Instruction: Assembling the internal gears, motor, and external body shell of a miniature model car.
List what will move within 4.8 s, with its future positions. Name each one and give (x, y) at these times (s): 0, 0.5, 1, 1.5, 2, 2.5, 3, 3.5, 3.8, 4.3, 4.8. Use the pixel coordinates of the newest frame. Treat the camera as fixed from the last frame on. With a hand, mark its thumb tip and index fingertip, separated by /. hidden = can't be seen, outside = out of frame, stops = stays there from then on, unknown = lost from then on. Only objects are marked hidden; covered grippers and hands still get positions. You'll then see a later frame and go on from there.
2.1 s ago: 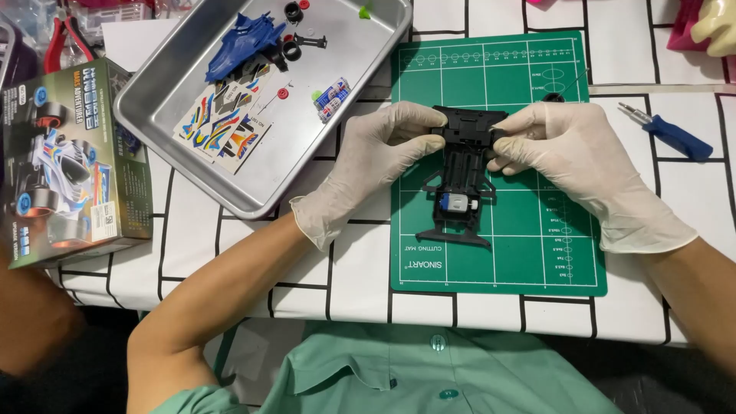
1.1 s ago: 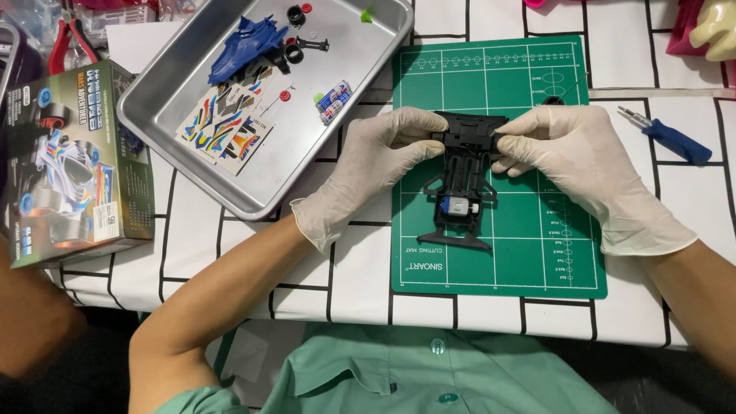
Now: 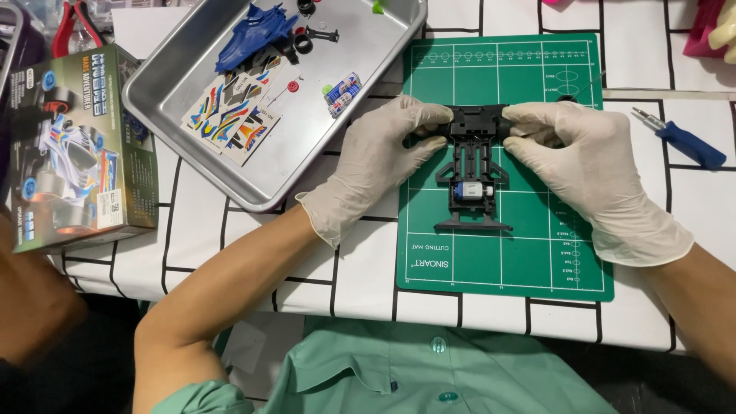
black wheel with metal axle: (567, 99) (567, 99) (567, 99) (567, 99) (567, 99) (569, 107) (533, 159) (522, 204) (520, 206) stops
small lime green gear: (327, 90) (327, 90) (327, 90) (345, 95) (368, 102) (398, 111) hidden hidden hidden hidden hidden
left hand: (443, 141)/(448, 115) (420, 98)/(424, 87) (286, 50)/(295, 28) (337, 84)/(342, 84) (304, 87)/(313, 77) (400, 109)/(415, 104) (444, 168)/(465, 169) (444, 188)/(481, 191) (463, 189)/(490, 195) (483, 185)/(503, 189) (479, 192)/(494, 189)
right hand: (507, 144)/(507, 111) (520, 125)/(522, 104) (617, 80)/(625, 49) (616, 79)/(658, 8) (581, 101)/(587, 53) (576, 92)/(568, 88) (542, 166)/(527, 158) (541, 208)/(518, 205) (539, 207)/(527, 216) (530, 207)/(545, 214) (527, 208)/(526, 214)

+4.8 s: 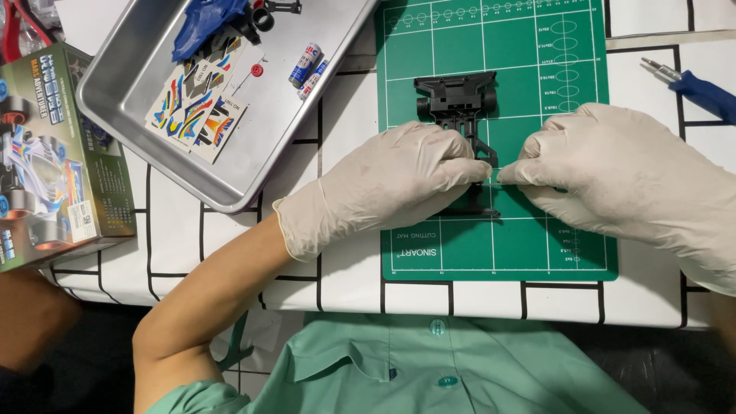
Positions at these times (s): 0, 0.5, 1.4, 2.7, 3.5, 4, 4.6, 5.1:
black model car chassis: (461, 131) (461, 131) (457, 144) (440, 95) (438, 87) (440, 93) (434, 93) (432, 96)
black wheel with metal axle: (512, 182) (509, 183) (499, 184) (483, 150) (478, 155) (478, 159) (471, 157) (468, 162)
small lime green gear: hidden hidden (470, 184) hidden (453, 151) (456, 156) (454, 151) hidden
left hand: (465, 172)/(481, 169) (468, 176)/(480, 175) (452, 166)/(418, 110) (454, 154)/(449, 107) (453, 162)/(447, 107) (461, 169)/(445, 103) (457, 162)/(434, 121) (454, 166)/(437, 121)
right hand: (523, 184)/(523, 189) (524, 180)/(524, 190) (521, 173)/(521, 194) (507, 140)/(490, 137) (489, 154)/(480, 150) (483, 166)/(483, 156) (481, 155)/(476, 159) (473, 156)/(474, 158)

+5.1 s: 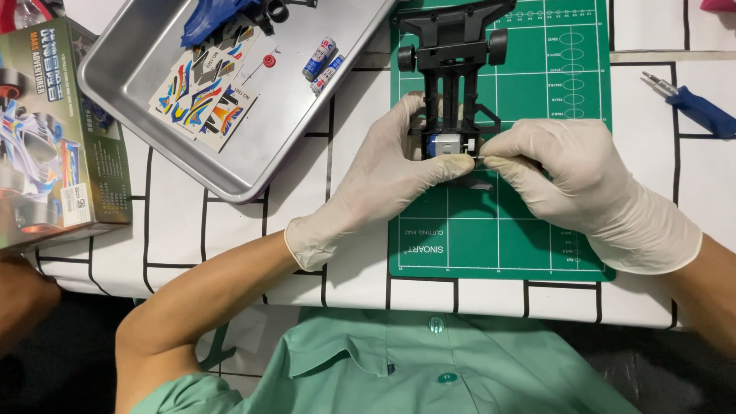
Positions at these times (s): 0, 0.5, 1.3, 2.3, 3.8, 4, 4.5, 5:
black model car chassis: (450, 94) (452, 112) (457, 102) (454, 98) (432, 89) stops
black wheel with metal axle: (483, 160) (477, 167) (486, 158) (484, 162) (522, 142) (519, 144) stops
left hand: (475, 161)/(456, 118) (474, 170)/(467, 138) (474, 149)/(469, 119) (472, 166)/(460, 104) (455, 149)/(441, 105) (458, 152)/(444, 103) (456, 151)/(441, 107) (457, 149)/(442, 101)
right hand: (488, 154)/(489, 157) (494, 159)/(486, 159) (541, 127)/(499, 148) (489, 156)/(496, 151) (517, 158)/(492, 144) (512, 161)/(490, 145) (505, 163)/(488, 146) (505, 161)/(488, 144)

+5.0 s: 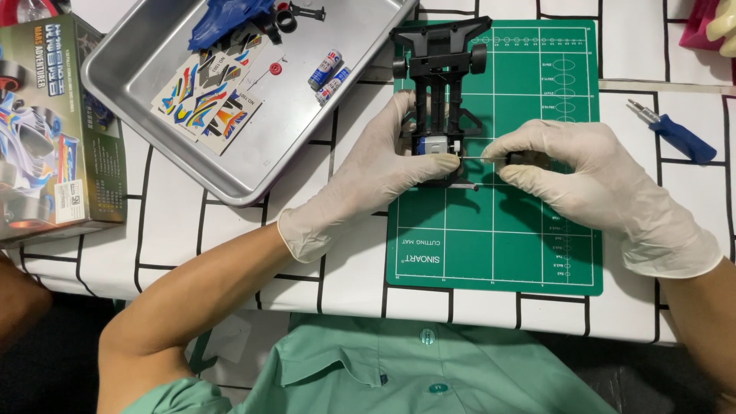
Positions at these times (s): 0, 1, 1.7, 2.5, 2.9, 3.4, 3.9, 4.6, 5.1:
black wheel with metal axle: (513, 159) (508, 151) (508, 146) (503, 149) (500, 151) (498, 151) (494, 154) (489, 158) (486, 159)
right hand: (503, 174)/(488, 157) (499, 171)/(484, 139) (505, 163)/(496, 133) (503, 163)/(491, 130) (498, 167)/(490, 133) (501, 162)/(489, 132) (493, 167)/(484, 134) (490, 171)/(482, 137) (484, 175)/(480, 142)

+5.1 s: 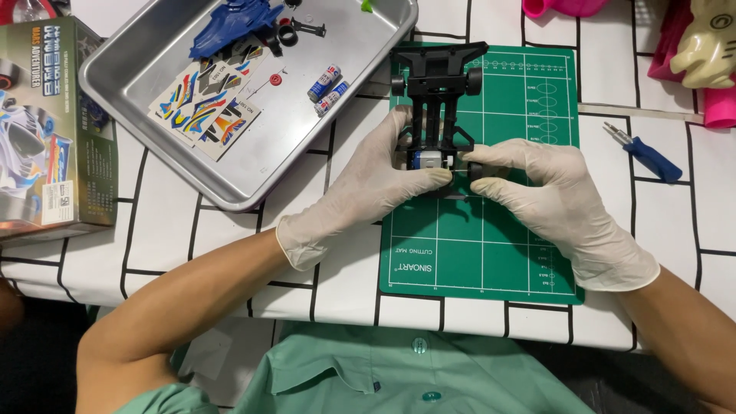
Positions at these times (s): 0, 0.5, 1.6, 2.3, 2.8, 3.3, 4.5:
left hand: (450, 174)/(438, 128) (452, 174)/(439, 128) (454, 176)/(440, 127) (432, 147)/(443, 135) (449, 179)/(444, 131) (446, 180)/(445, 131) (439, 155)/(448, 135)
right hand: (473, 186)/(469, 155) (472, 186)/(467, 157) (468, 189)/(468, 159) (475, 181)/(476, 154) (469, 191)/(468, 157) (466, 191)/(465, 162) (473, 192)/(469, 135)

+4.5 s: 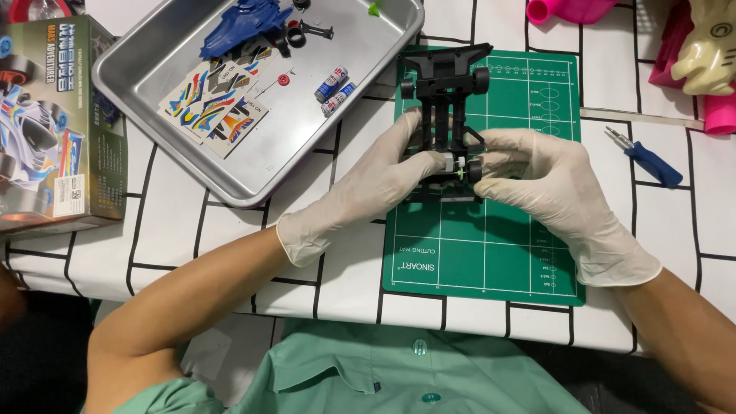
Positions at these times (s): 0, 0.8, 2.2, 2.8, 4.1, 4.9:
black model car chassis: (443, 123) (474, 130) (513, 103) (508, 114) (501, 114) (514, 116)
black wheel with metal axle: (474, 171) hidden hidden (528, 155) (525, 156) (533, 159)
black wheel: (282, 47) (282, 47) (319, 45) (452, 161) (456, 168) (461, 161)
left hand: (444, 155)/(453, 136) (479, 181)/(451, 107) (314, 64)/(317, 17) (453, 176)/(453, 151) (460, 181)/(461, 155) (461, 176)/(463, 150)
right hand: (477, 191)/(474, 136) (480, 160)/(467, 122) (494, 142)/(505, 99) (490, 153)/(504, 105) (485, 152)/(496, 111) (491, 157)/(516, 105)

